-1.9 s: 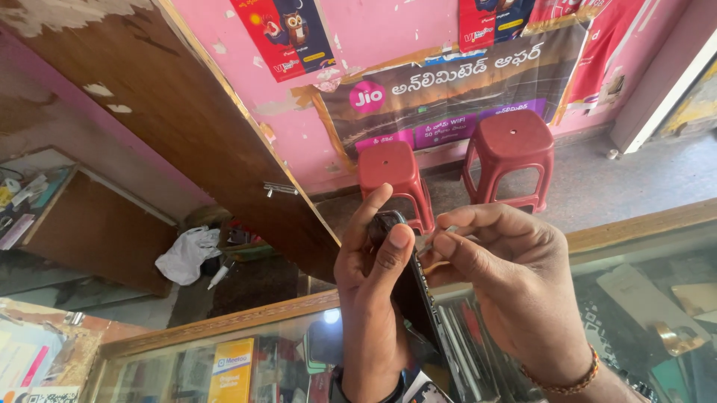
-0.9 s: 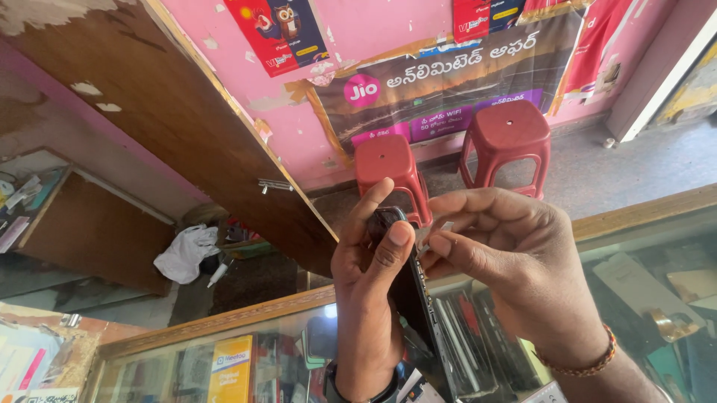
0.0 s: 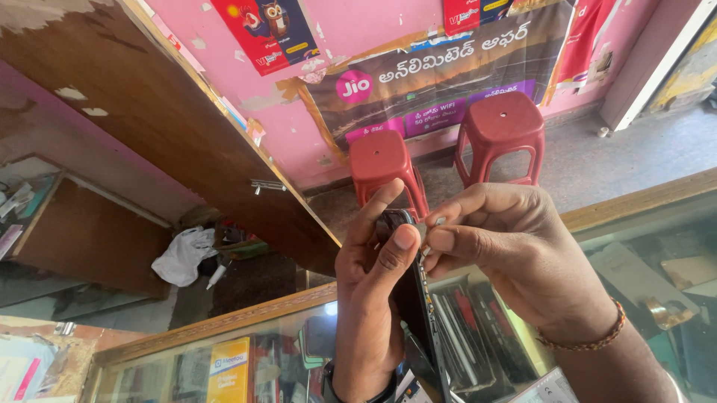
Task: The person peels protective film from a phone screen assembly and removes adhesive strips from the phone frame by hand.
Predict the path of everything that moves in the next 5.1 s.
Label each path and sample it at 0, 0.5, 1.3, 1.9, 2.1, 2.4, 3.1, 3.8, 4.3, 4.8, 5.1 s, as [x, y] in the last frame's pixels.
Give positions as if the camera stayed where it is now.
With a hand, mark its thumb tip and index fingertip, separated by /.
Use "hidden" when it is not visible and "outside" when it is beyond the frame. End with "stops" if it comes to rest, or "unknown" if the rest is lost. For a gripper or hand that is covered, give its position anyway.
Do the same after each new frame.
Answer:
small thin metal blade: [431, 234] [431, 234] [436, 238] [434, 240] [434, 240] [427, 243] [435, 240] [431, 245] [438, 244] stops
thin yellow adhesive strip: [425, 287] [425, 288] [429, 293] [428, 294] [428, 295] [421, 294] [419, 296] [419, 294] [428, 300] stops
left hand: [405, 229]/[398, 189] [409, 229]/[403, 190] [415, 233]/[407, 192] [419, 234]/[408, 188] [418, 235]/[408, 190] [408, 232]/[398, 188] [406, 234]/[399, 190] [403, 230]/[397, 193] [417, 234]/[407, 195] [420, 238]/[410, 196] [422, 239]/[413, 197]
right hand: [452, 231]/[440, 225] [446, 232]/[436, 224] [450, 237]/[438, 227] [455, 239]/[440, 225] [453, 237]/[438, 230] [443, 241]/[433, 239] [449, 238]/[440, 231] [450, 250]/[439, 228] [452, 247]/[440, 235] stops

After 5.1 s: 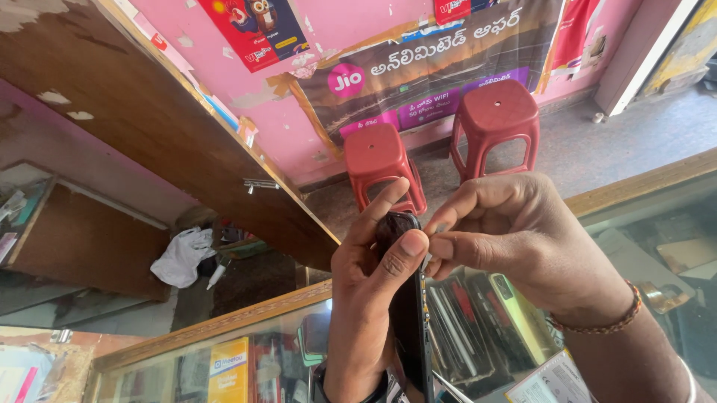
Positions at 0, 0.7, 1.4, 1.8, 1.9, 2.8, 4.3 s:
black smartphone: [411, 307] [408, 304] [394, 309] [377, 318] [378, 321] [385, 314] [384, 304]
small thin metal blade: [434, 241] [444, 224] [401, 288] [387, 294] [384, 299] [387, 296] [383, 293]
thin yellow adhesive strip: [423, 298] [414, 297] [390, 298] [358, 304] [359, 307] [368, 298] [369, 295]
left hand: [413, 234]/[404, 190] [391, 231]/[388, 186] [336, 249]/[322, 203] [297, 279]/[285, 225] [294, 281]/[281, 229] [324, 285]/[287, 240] [332, 273]/[295, 239]
right hand: [448, 242]/[437, 231] [482, 204]/[466, 201] [432, 296]/[420, 278] [414, 301]/[406, 291] [411, 308]/[403, 303] [407, 316]/[403, 295] [400, 309]/[400, 298]

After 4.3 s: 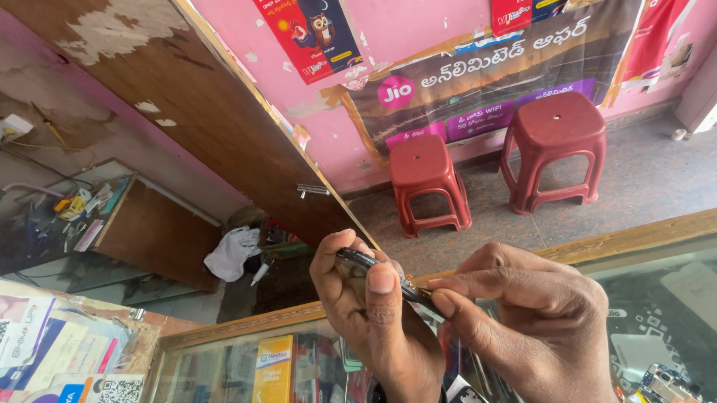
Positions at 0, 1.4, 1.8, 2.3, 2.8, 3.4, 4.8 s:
black smartphone: [426, 300] [414, 172] [412, 170] [410, 171] [416, 182] [416, 183] [411, 175]
thin yellow adhesive strip: [412, 290] hidden hidden hidden [414, 167] stops
left hand: [380, 267]/[348, 236] [383, 131]/[383, 123] [384, 134]/[385, 124] [385, 136]/[380, 126] [386, 140]/[380, 127] stops
right hand: [441, 306]/[440, 296] [427, 164]/[425, 158] [427, 166]/[429, 158] [428, 169]/[427, 162] [431, 176]/[432, 179] [432, 177]/[428, 173] [426, 182]/[425, 162]

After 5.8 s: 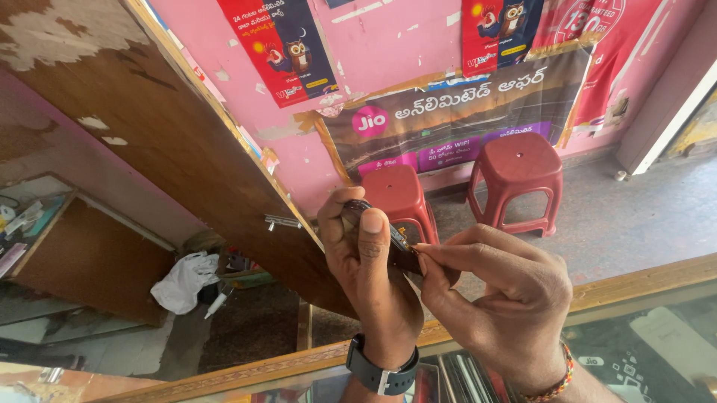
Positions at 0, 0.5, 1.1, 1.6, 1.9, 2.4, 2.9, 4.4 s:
black smartphone: [404, 256] [405, 258] [408, 260] [415, 270] [417, 273] [419, 274] stops
thin yellow adhesive strip: [408, 246] [408, 248] [410, 249] [418, 257] [421, 261] [422, 262] [424, 266] [425, 274]
left hand: [369, 212]/[359, 193] [370, 216]/[354, 196] [376, 216]/[361, 196] [384, 218]/[366, 197] [385, 217]/[369, 195] [386, 216]/[371, 193] [392, 217]/[376, 195] [397, 217]/[384, 194]
right hand: [436, 270]/[428, 247] [435, 264]/[427, 248] [435, 265]/[430, 253] [438, 264]/[429, 259] [437, 266]/[431, 264] [438, 267]/[432, 266] [435, 269]/[436, 259] [433, 269]/[430, 265]

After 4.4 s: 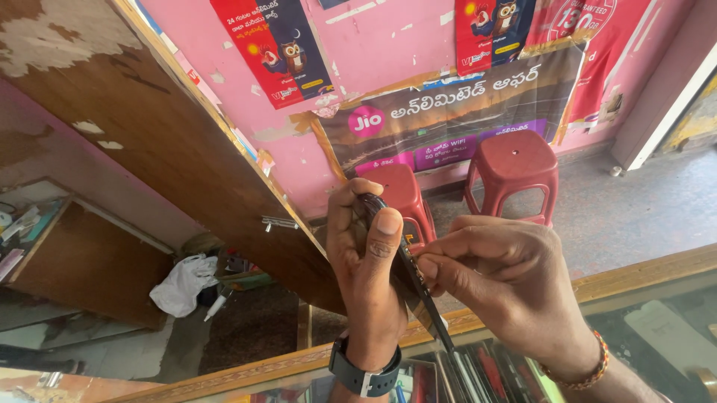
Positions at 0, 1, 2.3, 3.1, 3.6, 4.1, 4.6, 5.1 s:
black smartphone: [410, 274] [413, 280] [414, 282] [411, 284] [418, 291] [417, 293] [414, 288] [420, 295]
thin yellow adhesive strip: [417, 269] [420, 273] [423, 275] [420, 277] [420, 278] [422, 269] [428, 268] [431, 278]
left hand: [387, 213]/[375, 191] [399, 215]/[390, 191] [414, 224]/[404, 194] [413, 221]/[403, 196] [400, 215]/[407, 192] [400, 208]/[406, 195] [400, 208]/[394, 194] [395, 208]/[401, 193]
right hand: [425, 264]/[422, 260] [436, 267]/[429, 268] [435, 269]/[431, 266] [438, 266]/[435, 257] [439, 267]/[428, 266] [434, 282]/[430, 269] [434, 279]/[432, 265] [440, 287]/[439, 280]

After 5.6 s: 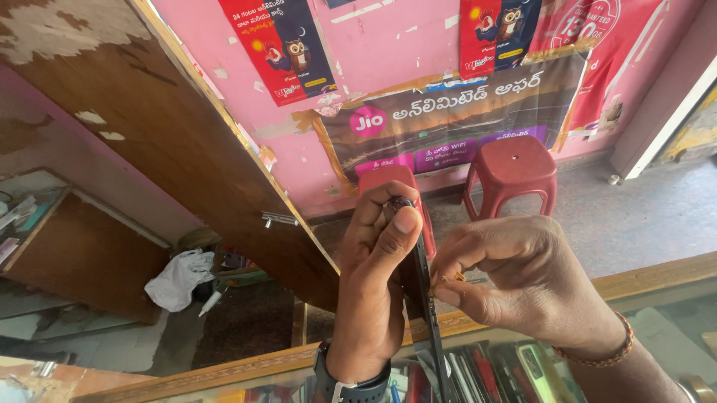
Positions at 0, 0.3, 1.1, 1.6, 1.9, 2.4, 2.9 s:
black smartphone: [423, 294] [422, 296] [415, 300] [398, 284] [399, 285] [413, 287] [409, 288]
thin yellow adhesive strip: [432, 297] [431, 298] [420, 296] [403, 266] [401, 275] [427, 268] [438, 277]
left hand: [406, 212]/[411, 195] [403, 213]/[413, 195] [387, 221]/[396, 197] [350, 238]/[338, 198] [356, 239]/[339, 199] [398, 244]/[366, 205] [382, 238]/[359, 202]
right hand: [444, 293]/[447, 290] [445, 289]/[441, 284] [461, 275]/[432, 266] [422, 317]/[417, 286] [430, 315]/[417, 288] [435, 295]/[422, 276] [440, 296]/[427, 285]

